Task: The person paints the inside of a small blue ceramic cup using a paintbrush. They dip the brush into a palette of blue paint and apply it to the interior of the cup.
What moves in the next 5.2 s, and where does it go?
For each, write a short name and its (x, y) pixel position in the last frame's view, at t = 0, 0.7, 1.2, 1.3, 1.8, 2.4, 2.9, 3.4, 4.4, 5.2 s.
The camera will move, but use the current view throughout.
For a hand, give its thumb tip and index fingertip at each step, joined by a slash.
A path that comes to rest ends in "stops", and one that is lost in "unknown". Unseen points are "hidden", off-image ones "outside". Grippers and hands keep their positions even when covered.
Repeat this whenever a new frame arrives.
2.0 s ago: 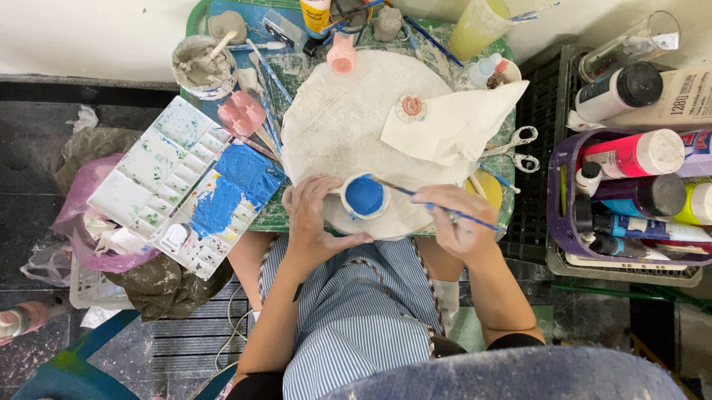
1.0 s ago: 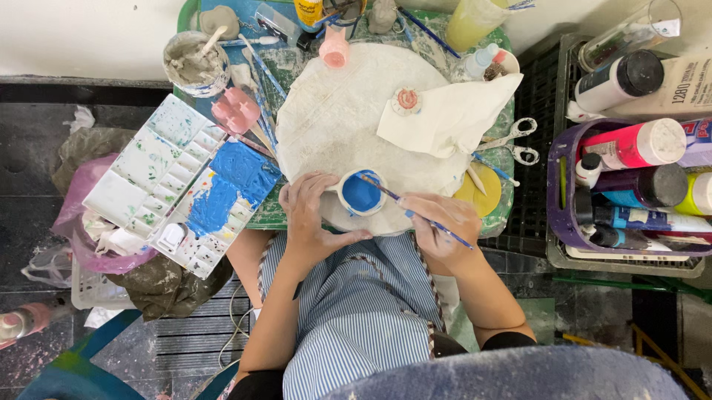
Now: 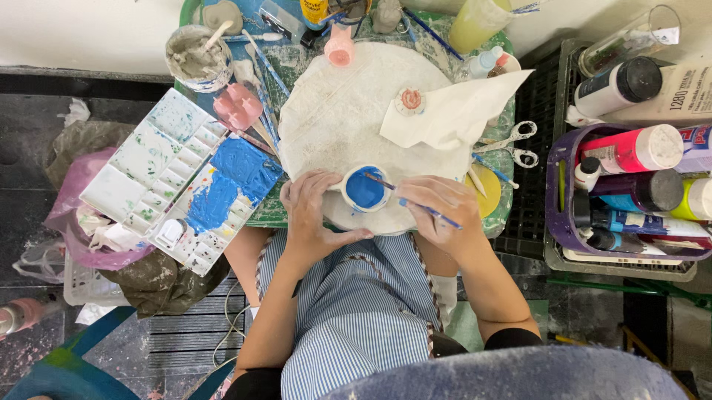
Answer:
blue-handled paintbrush: (413, 201) (426, 203) (457, 197) (463, 194) (254, 217) (252, 199) (293, 239) (459, 209) (433, 213) (446, 204)
left hand: (371, 236)/(336, 177) (343, 214)/(337, 201) (351, 223)/(341, 208) (350, 223)/(341, 207) (134, 252)/(113, 245) (142, 242)/(100, 234) (123, 262)/(87, 250) (346, 226)/(331, 206) (354, 224)/(346, 211) (347, 222)/(339, 208)
right hand: (408, 200)/(403, 191) (413, 199)/(418, 192) (452, 185)/(447, 186) (458, 187)/(453, 184) (254, 224)/(239, 204) (255, 206)/(246, 193) (305, 241)/(292, 232) (465, 214)/(468, 207) (422, 205)/(426, 199) (431, 199)/(427, 193)

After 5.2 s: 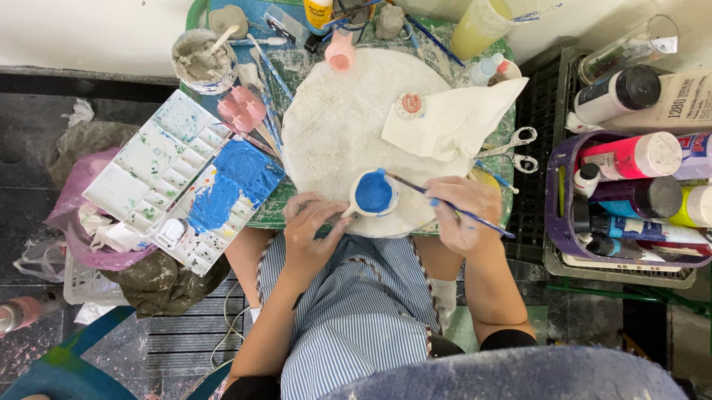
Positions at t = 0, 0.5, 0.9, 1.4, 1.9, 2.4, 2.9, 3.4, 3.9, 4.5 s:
blue-handled paintbrush: (445, 203) (430, 200) (422, 196) (440, 202) (418, 207) (425, 206) (415, 197) (401, 188) (418, 157) (373, 162)
small white cup with blue interior: (373, 194) (369, 194) (368, 192) (369, 192) (367, 191) (367, 190) (367, 190) (366, 192) (363, 193) (343, 177)
left hand: (348, 220)/(341, 206) (340, 213)/(334, 200) (337, 207)/(332, 196) (338, 208)/(333, 195) (338, 206)/(332, 195) (338, 208)/(332, 195) (337, 207)/(332, 194) (337, 207)/(332, 194) (329, 199)/(328, 187) (310, 162)/(321, 146)
right hand: (431, 198)/(427, 192) (419, 196)/(416, 191) (413, 194)/(409, 188) (423, 190)/(422, 189) (404, 201)/(407, 194) (404, 199)/(409, 194) (396, 195)/(400, 187) (377, 195)/(388, 181) (396, 168)/(401, 167) (359, 172)/(360, 159)

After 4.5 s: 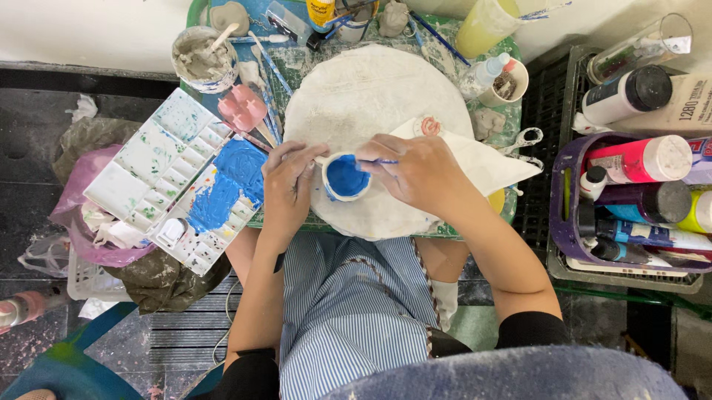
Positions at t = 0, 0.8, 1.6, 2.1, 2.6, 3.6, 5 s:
blue-handled paintbrush: (376, 162) (383, 156) (378, 150) (388, 156) (401, 140) (436, 133) (441, 157)
left hand: (312, 161)/(324, 145) (311, 164)/(322, 149) (311, 165)/(321, 152) (310, 167)/(321, 154) (313, 170)/(322, 156) (312, 171)/(323, 158) (316, 174)/(321, 162)
right hand: (362, 172)/(363, 159) (362, 165)/(363, 155) (364, 156)/(366, 150) (373, 155)/(369, 155) (395, 131)/(392, 135) (431, 124)/(412, 135) (425, 148)/(414, 161)

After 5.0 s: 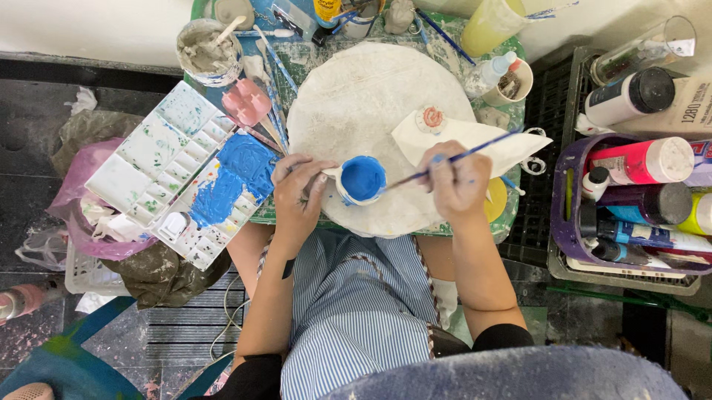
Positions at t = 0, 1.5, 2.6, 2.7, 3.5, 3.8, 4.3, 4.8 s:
blue-handled paintbrush: (449, 161) (418, 165) (404, 219) (300, 255) (234, 200) (248, 205) (432, 186) (407, 162)
left hand: (324, 175)/(330, 164) (341, 151)/(369, 134) (198, 216)/(194, 198) (158, 245)/(137, 230) (171, 237)/(112, 227) (168, 239)/(112, 228) (245, 230)/(232, 215) (347, 213)/(307, 170)
right hand: (434, 151)/(423, 165) (402, 175)/(405, 161) (380, 216)/(369, 209) (282, 254)/(275, 239) (226, 184)/(225, 190) (245, 186)/(237, 193) (431, 187)/(427, 180) (409, 166)/(392, 165)

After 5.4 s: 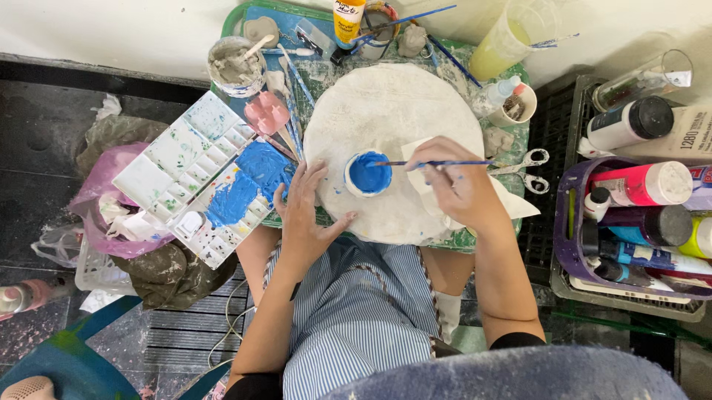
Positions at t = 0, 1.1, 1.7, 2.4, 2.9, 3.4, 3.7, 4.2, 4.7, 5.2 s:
blue-handled paintbrush: (429, 163) (453, 161) (446, 158) (388, 157) (452, 121) (422, 127) (418, 130) (438, 134) (445, 158) (410, 162)
right hand: (428, 169)/(413, 164) (442, 161)/(432, 157) (444, 154)/(433, 155) (375, 157)/(379, 152) (438, 118)/(431, 124) (409, 127)/(402, 133) (412, 126)/(404, 129) (429, 130)/(424, 133) (424, 148)/(423, 152) (389, 159)/(394, 155)

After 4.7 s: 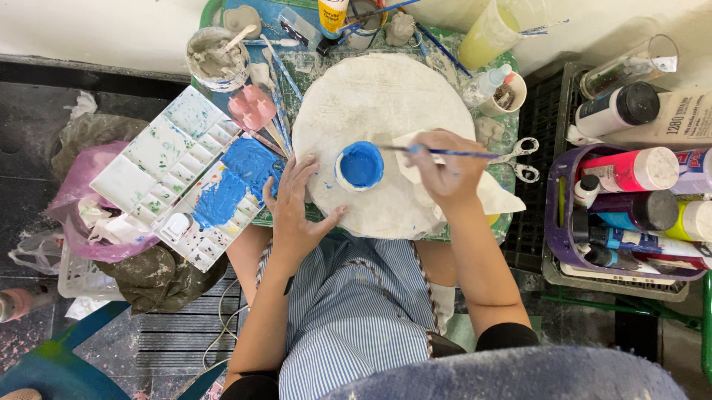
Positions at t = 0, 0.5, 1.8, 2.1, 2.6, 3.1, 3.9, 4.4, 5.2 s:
blue-handled paintbrush: (436, 151) (400, 156) (408, 153) (417, 152) (402, 152) (416, 162) (407, 164) (414, 151) (400, 144)
right hand: (415, 142)/(413, 145) (378, 153)/(383, 150) (393, 151)/(394, 148) (402, 149)/(397, 149) (390, 144)/(382, 146) (400, 155)/(387, 154) (394, 159)/(380, 163) (403, 150)/(386, 160) (392, 143)/(380, 152)

